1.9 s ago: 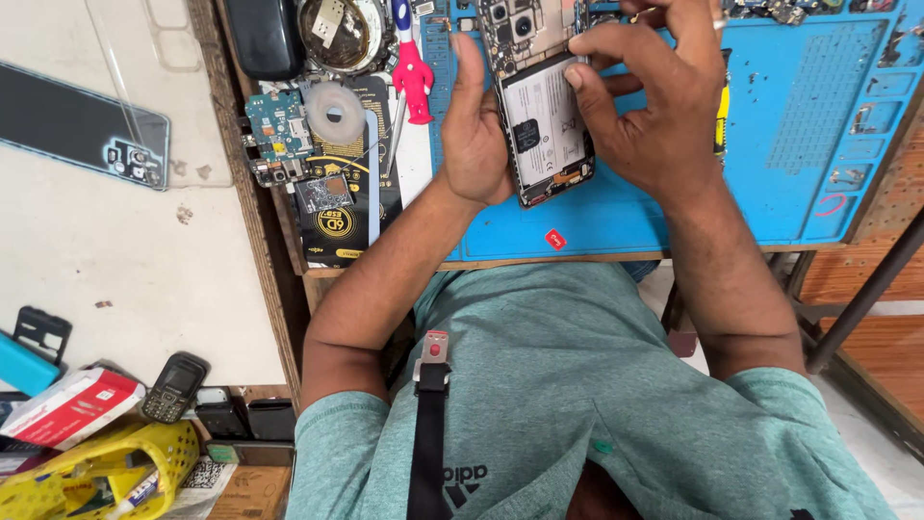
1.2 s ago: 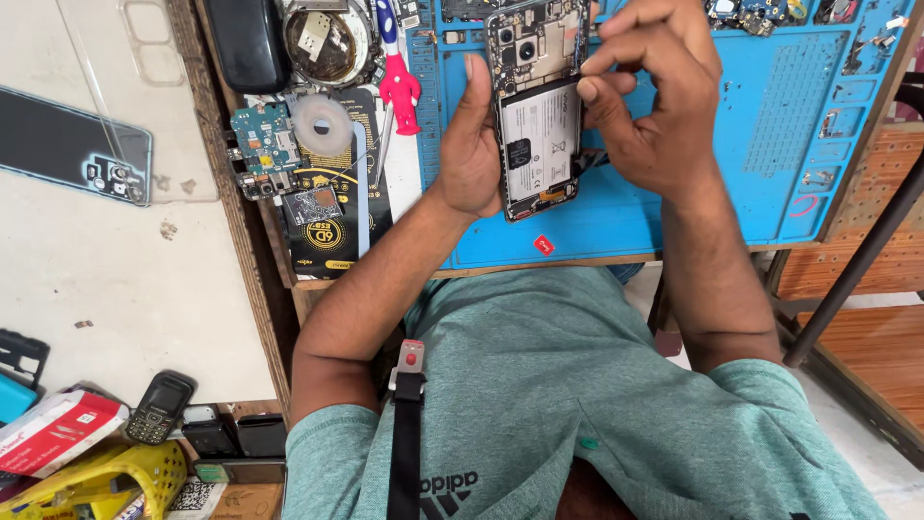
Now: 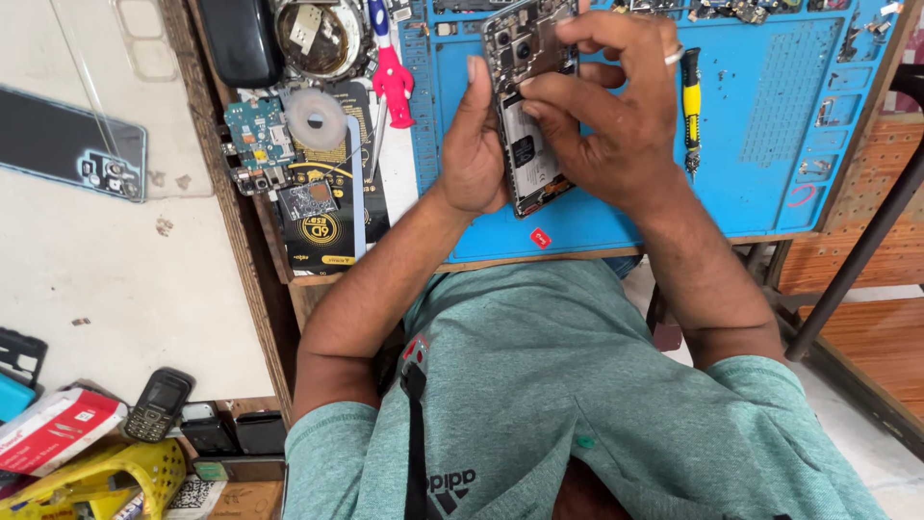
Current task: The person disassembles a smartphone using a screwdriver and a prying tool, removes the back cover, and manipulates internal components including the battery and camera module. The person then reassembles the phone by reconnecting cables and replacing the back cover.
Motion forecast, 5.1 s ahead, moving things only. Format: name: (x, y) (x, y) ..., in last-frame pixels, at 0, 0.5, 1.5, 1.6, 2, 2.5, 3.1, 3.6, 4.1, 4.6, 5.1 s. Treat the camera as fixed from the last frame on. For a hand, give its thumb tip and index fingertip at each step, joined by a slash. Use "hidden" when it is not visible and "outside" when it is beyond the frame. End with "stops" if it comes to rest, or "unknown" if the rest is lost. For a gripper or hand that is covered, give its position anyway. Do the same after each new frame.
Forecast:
opened smartphone: (528, 107) (547, 118) (533, 114) (533, 113) (543, 117) (543, 116) (532, 114) (541, 99) (537, 70) (585, 77) (579, 75)
left hand: (470, 69)/(549, 66) (498, 79)/(581, 81) (480, 78)/(559, 95) (476, 86)/(555, 76) (483, 87)/(559, 84) (488, 88)/(567, 83) (480, 86)/(547, 65) (493, 90)/(549, 52) (532, 75)/(519, 15) (564, 97)/(493, 2) (568, 95)/outside
right hand: (521, 105)/(531, 85) (536, 118)/(561, 94) (533, 120)/(532, 91) (544, 125)/(556, 92) (566, 97)/(583, 82) (565, 100)/(570, 84) (546, 115)/(557, 78) (526, 169)/(554, 78) (568, 138)/(558, 69) (617, 97)/(621, 38) (620, 83)/(645, 46)

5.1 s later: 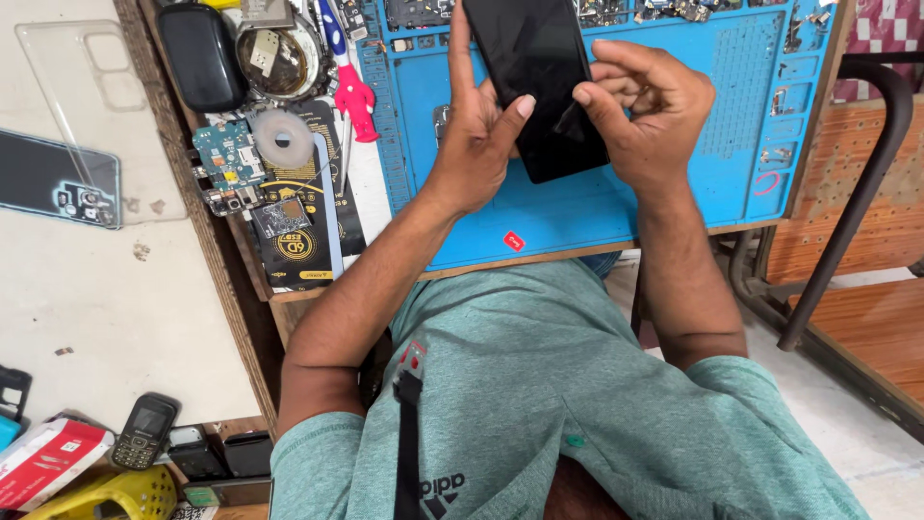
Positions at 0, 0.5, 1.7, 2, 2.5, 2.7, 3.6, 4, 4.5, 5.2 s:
opened smartphone: (539, 78) (539, 70) (517, 61) (521, 63) (525, 63) (534, 68) (436, 78) (457, 81) (448, 88) (441, 98)
left hand: (529, 97)/(450, 10) (528, 94)/(449, 11) (503, 74)/(414, 5) (502, 73)/(416, 3) (496, 71)/(421, 1) (494, 68)/outside (448, 120)/outside (452, 121)/outside (445, 124)/(477, 3) (437, 125)/(482, 18)
right hand: (579, 82)/(599, 46) (582, 81)/(600, 49) (600, 100)/(588, 114) (616, 91)/(596, 115) (606, 113)/(598, 110) (602, 109)/(596, 114) (546, 131)/(558, 70) (550, 97)/(564, 64) (524, 135)/(535, 130) (539, 131)/(545, 115)

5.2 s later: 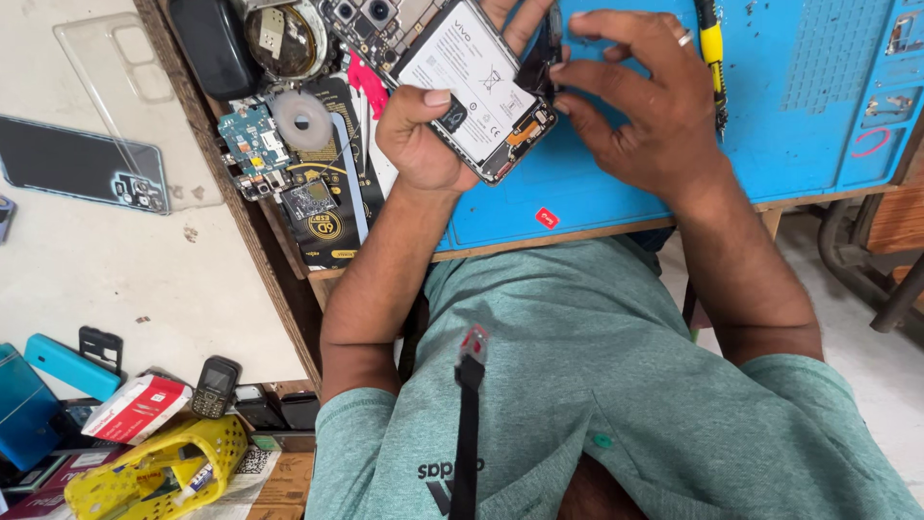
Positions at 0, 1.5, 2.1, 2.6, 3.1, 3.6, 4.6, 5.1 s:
opened smartphone: (445, 69) (514, 87) (495, 78) (457, 63) (457, 62) (449, 65) (462, 82) (468, 77)
black speaker module with flap: (541, 58) (587, 125) (572, 100) (544, 51) (545, 45) (538, 45) (555, 58) (566, 65)
left hand: (439, 102)/outside (509, 118)/(576, 48) (485, 99)/(560, 9) (445, 85)/outside (442, 87)/outside (441, 97)/outside (449, 96)/(482, 5) (447, 105)/outside
right hand: (563, 100)/(567, 81) (566, 28)/(571, 8) (575, 53)/(581, 30) (550, 119)/(554, 111) (557, 107)/(556, 101) (542, 111)/(555, 94) (564, 108)/(574, 113) (563, 118)/(575, 113)

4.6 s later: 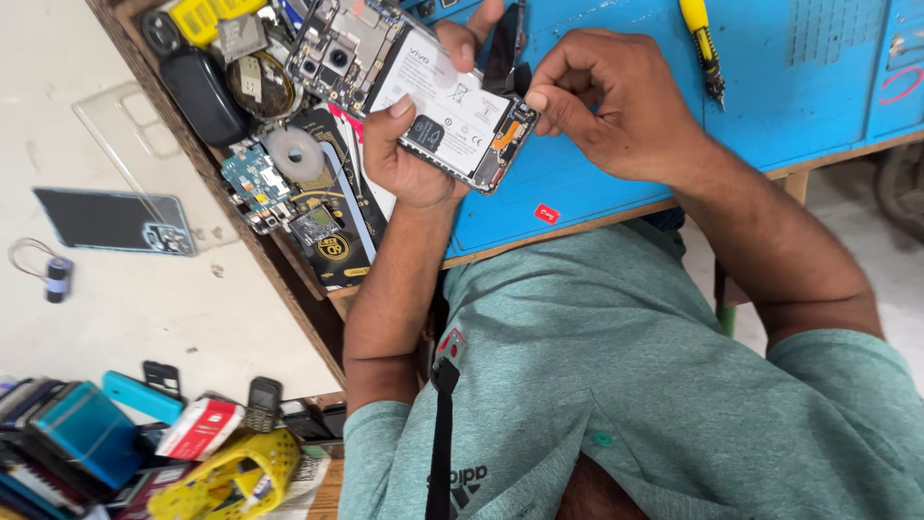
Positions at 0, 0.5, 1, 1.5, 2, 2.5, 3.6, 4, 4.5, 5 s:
opened smartphone: (413, 90) (415, 85) (413, 87) (408, 97) (410, 98) (413, 99) (411, 88) (399, 92) (406, 89) (398, 104)
black speaker module with flap: (504, 48) (516, 53) (516, 60) (521, 56) (525, 62) (525, 65) (507, 59) (499, 61) (503, 67) (494, 100)
left hand: (402, 107)/(419, 9) (396, 118)/outside (395, 129)/outside (413, 137)/(422, 16) (426, 144)/(478, 55) (425, 136)/(486, 62) (405, 116)/(470, 59) (381, 108)/(443, 66) (383, 96)/(456, 53) (403, 128)/(445, 17)
right hand: (532, 94)/(545, 97) (529, 107)/(541, 99) (536, 100)/(532, 99) (533, 119)/(537, 98) (532, 117)/(536, 99) (534, 121)/(532, 102) (527, 113)/(530, 93) (522, 131)/(514, 115) (534, 105)/(520, 113) (526, 157)/(532, 130)

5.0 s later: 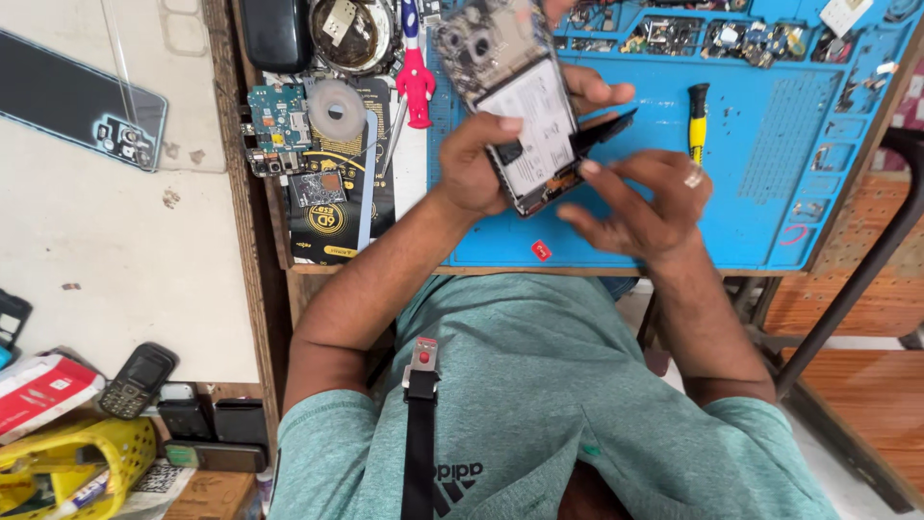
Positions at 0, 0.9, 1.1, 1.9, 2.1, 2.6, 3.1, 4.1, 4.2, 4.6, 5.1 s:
opened smartphone: (514, 104) (540, 118) (533, 110) (536, 109) (532, 107) (533, 109) (499, 96) stops
black speaker module with flap: (602, 130) hidden hidden hidden hidden hidden (584, 136) (535, 157) (531, 156) (526, 156) (524, 151)
left hand: (515, 124)/(585, 55) (474, 87)/(587, 76) (457, 88)/(582, 65) (477, 80)/(558, 72) (466, 80)/(562, 78) (470, 75)/(564, 66) (406, 54)/(535, 3) (402, 76)/(528, 47) (396, 74)/(521, 45) (394, 69)/(515, 42) (406, 67)/(528, 42)
right hand: (571, 191)/(591, 170) (566, 132)/(573, 80) (558, 144)/(575, 84) (555, 135)/(533, 99) (544, 143)/(561, 88) (540, 143)/(575, 72) (589, 149)/(607, 103) (519, 192)/(552, 182) (503, 208)/(540, 189) (525, 184)/(528, 186) (513, 197)/(516, 177)

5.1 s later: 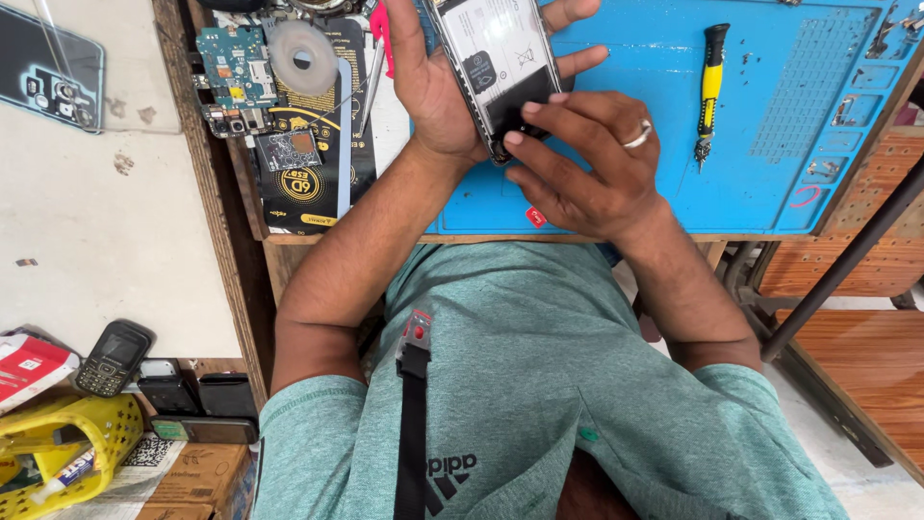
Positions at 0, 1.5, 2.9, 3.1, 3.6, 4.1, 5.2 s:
opened smartphone: (491, 49) (483, 49) (482, 52) (481, 50) (483, 48) (481, 47) (571, 4)
left hand: (381, 4)/outside outside (386, 8)/outside (381, 2)/outside outside outside (623, 117)/outside
right hand: (506, 163)/(511, 140) (530, 143)/(560, 130) (496, 173)/(513, 150) (507, 160)/(527, 143) (512, 147)/(514, 154) (508, 147)/(510, 152) (598, 134)/(627, 97)

